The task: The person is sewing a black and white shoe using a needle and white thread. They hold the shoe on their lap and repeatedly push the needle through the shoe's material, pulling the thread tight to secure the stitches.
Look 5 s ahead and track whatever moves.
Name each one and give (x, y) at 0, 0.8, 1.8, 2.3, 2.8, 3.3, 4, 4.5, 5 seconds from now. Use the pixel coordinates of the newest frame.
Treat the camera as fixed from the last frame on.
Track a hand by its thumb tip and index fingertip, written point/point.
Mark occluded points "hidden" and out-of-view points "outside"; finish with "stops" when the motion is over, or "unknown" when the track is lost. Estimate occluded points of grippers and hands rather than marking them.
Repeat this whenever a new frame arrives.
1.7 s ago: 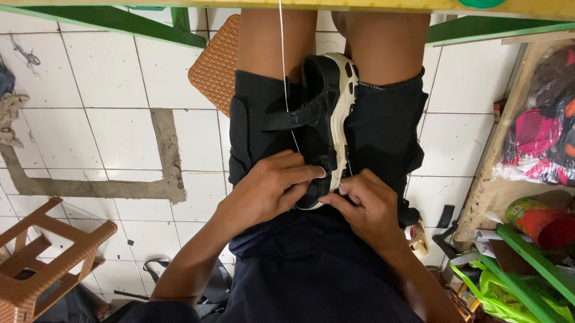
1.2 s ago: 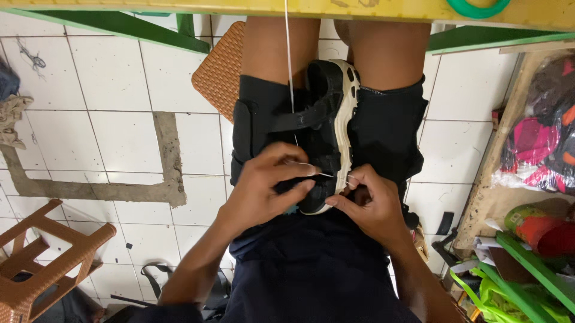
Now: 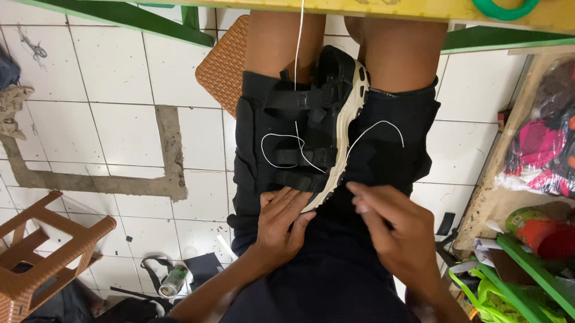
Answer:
black and white sandal: (323, 126) (326, 125) (326, 120) (328, 122) (364, 133) (331, 123) (337, 126) (335, 124) (339, 126)
sewing needle with handle: (392, 184) (369, 204) (357, 188) (362, 188) (366, 188) (370, 189) (377, 183) (359, 174) (361, 175)
left hand: (312, 209)/(315, 196) (315, 207)/(317, 197) (320, 204)/(324, 195) (323, 206)/(328, 196) (313, 228)/(331, 228) (338, 232)/(337, 198) (330, 165)/(338, 161) (335, 171)/(340, 175) (334, 177)/(344, 179)
right hand: (362, 202)/(352, 182) (349, 194)/(342, 183) (340, 174)/(325, 165) (343, 177)/(334, 170) (353, 210)/(367, 216) (349, 186)/(363, 194) (363, 180)/(363, 176) (364, 177)/(368, 186) (366, 177)/(366, 179)

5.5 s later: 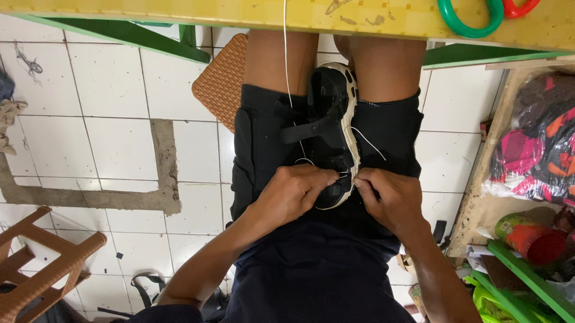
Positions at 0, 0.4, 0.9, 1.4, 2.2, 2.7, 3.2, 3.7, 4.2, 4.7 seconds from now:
white thread: (305, 159) (305, 155) (365, 183) (362, 180) (335, 177) (366, 149) (380, 169) (310, 162) (335, 167) (333, 167)
left hand: (333, 179)/(336, 187) (358, 201)/(347, 169) (340, 175)/(345, 166) (354, 196)/(340, 176) (361, 190)/(342, 185) (351, 179)/(342, 191) (338, 169)/(348, 176) (280, 162)/(278, 171) (332, 169)/(346, 168) (333, 172)/(345, 169)
right hand: (354, 178)/(357, 177) (356, 177)/(370, 186) (386, 189)/(378, 191) (373, 176)/(364, 184) (375, 171)/(365, 169) (368, 166)/(359, 168) (409, 175)/(417, 146) (339, 191)/(374, 211) (337, 202)/(363, 178) (336, 206)/(357, 200)

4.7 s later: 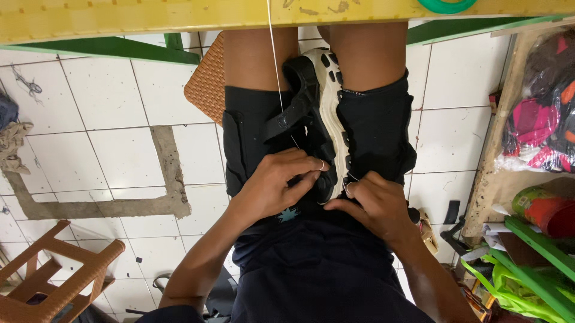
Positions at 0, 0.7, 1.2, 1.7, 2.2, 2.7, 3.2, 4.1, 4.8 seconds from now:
black and white sandal: (322, 124) (319, 126) (311, 144) (301, 129) (303, 126) (302, 123) (303, 122) (303, 123) (310, 131)
white thread: (321, 165) (314, 164) (278, 168) (265, 160) stops
sewing needle with handle: hidden hidden hidden hidden (318, 195) (317, 189) (340, 198) (331, 186) (356, 188)
left hand: (318, 172)/(329, 167) (315, 174)/(317, 170) (322, 232)/(307, 214) (301, 211)/(297, 195) (300, 208)/(296, 198) (301, 207)/(296, 197) (304, 203)/(302, 198) (309, 206)/(305, 194) (325, 206)/(314, 185)
right hand: (328, 205)/(349, 197) (325, 201)/(358, 197) (326, 205)/(359, 205) (419, 142)/(428, 149) (324, 205)/(317, 189) (328, 196)/(314, 183) (327, 193)/(315, 185) (323, 183)/(308, 168) (339, 184)/(345, 183)

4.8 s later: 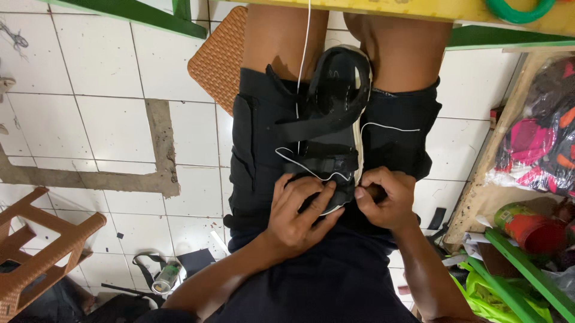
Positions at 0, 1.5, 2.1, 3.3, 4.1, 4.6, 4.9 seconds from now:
white thread: (301, 164) (315, 131) (313, 143) (381, 173) (330, 177) (323, 173) (372, 177)
sewing needle with handle: (372, 191) (383, 182) (381, 180) (380, 177) hidden hidden hidden
left hand: (341, 206)/(334, 184) (343, 173)/(341, 180) (348, 173)/(360, 172) (343, 175)/(354, 172) (356, 189)/(345, 172) (348, 187)/(342, 169) (346, 184)/(350, 171)
right hand: (355, 185)/(360, 185) (370, 176)/(371, 175) (368, 175)/(368, 174) (399, 170)/(390, 173) (375, 174)/(367, 164) (360, 169)/(354, 170) (403, 194)/(392, 200)

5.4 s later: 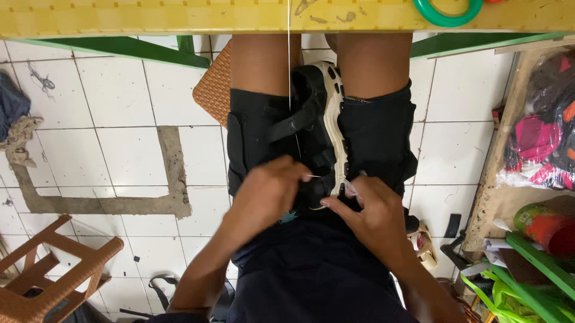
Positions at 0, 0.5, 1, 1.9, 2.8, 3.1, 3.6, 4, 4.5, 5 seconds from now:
black and white sandal: (322, 131) (326, 131) (326, 130) (311, 133) (310, 130) (310, 129) (309, 127) stops
white thread: (316, 177) (310, 177) (327, 173) (280, 153) stops
sewing needle with handle: hidden hidden hidden hidden hidden (323, 182) (323, 183) (323, 182) (328, 180) (337, 183)
left hand: (293, 175)/(304, 180) (274, 167)/(271, 180) (317, 177)/(329, 176) (311, 217)/(290, 199) (304, 205)/(294, 182) (304, 204)/(295, 184) (303, 203)/(296, 186) (302, 199)/(301, 187) (305, 197)/(305, 184) (302, 192)/(310, 184)
right hand: (324, 200)/(352, 194) (327, 212)/(333, 196) (323, 204)/(350, 207) (325, 199)/(336, 205) (357, 186)/(343, 163) (332, 191)/(321, 179) (331, 188)/(321, 178) (332, 188)/(319, 178) (330, 184)/(319, 173) (332, 184)/(315, 162)

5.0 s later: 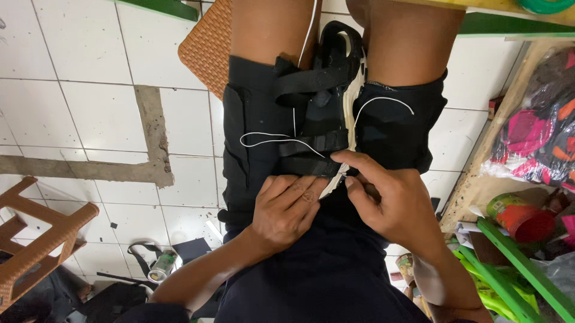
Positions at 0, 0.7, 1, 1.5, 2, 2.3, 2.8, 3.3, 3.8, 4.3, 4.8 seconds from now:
black and white sandal: (327, 111) (324, 111) (326, 111) (344, 99) (346, 97) (335, 109) (324, 109) (326, 112) (332, 109) (332, 108) (336, 112)
white thread: (293, 140) (293, 140) (293, 140) (293, 140) (325, 91) (316, 120) (302, 168) (300, 135) (305, 130) (308, 131) (378, 163)
sewing needle with handle: (358, 181) (359, 180) (367, 165) hidden hidden hidden (374, 175) (373, 175) (372, 175) (371, 174) (417, 174)
left hand: (315, 186)/(326, 179) (321, 193)/(324, 185) (329, 196)/(339, 173) (351, 168)/(367, 163) (392, 211)/(364, 174) (373, 224)/(339, 173) (272, 186)/(289, 180) (314, 188)/(324, 185) (328, 165)/(339, 160) (348, 186)/(340, 168) (347, 186)/(334, 165)
right hand: (352, 181)/(334, 155) (345, 171)/(332, 158) (358, 167)/(346, 147) (402, 144)/(413, 134) (399, 141)/(403, 140) (370, 160)/(380, 164) (347, 172)/(355, 174) (356, 171)/(355, 175) (357, 161)/(356, 172) (358, 162)/(368, 183) (412, 172)/(421, 164)

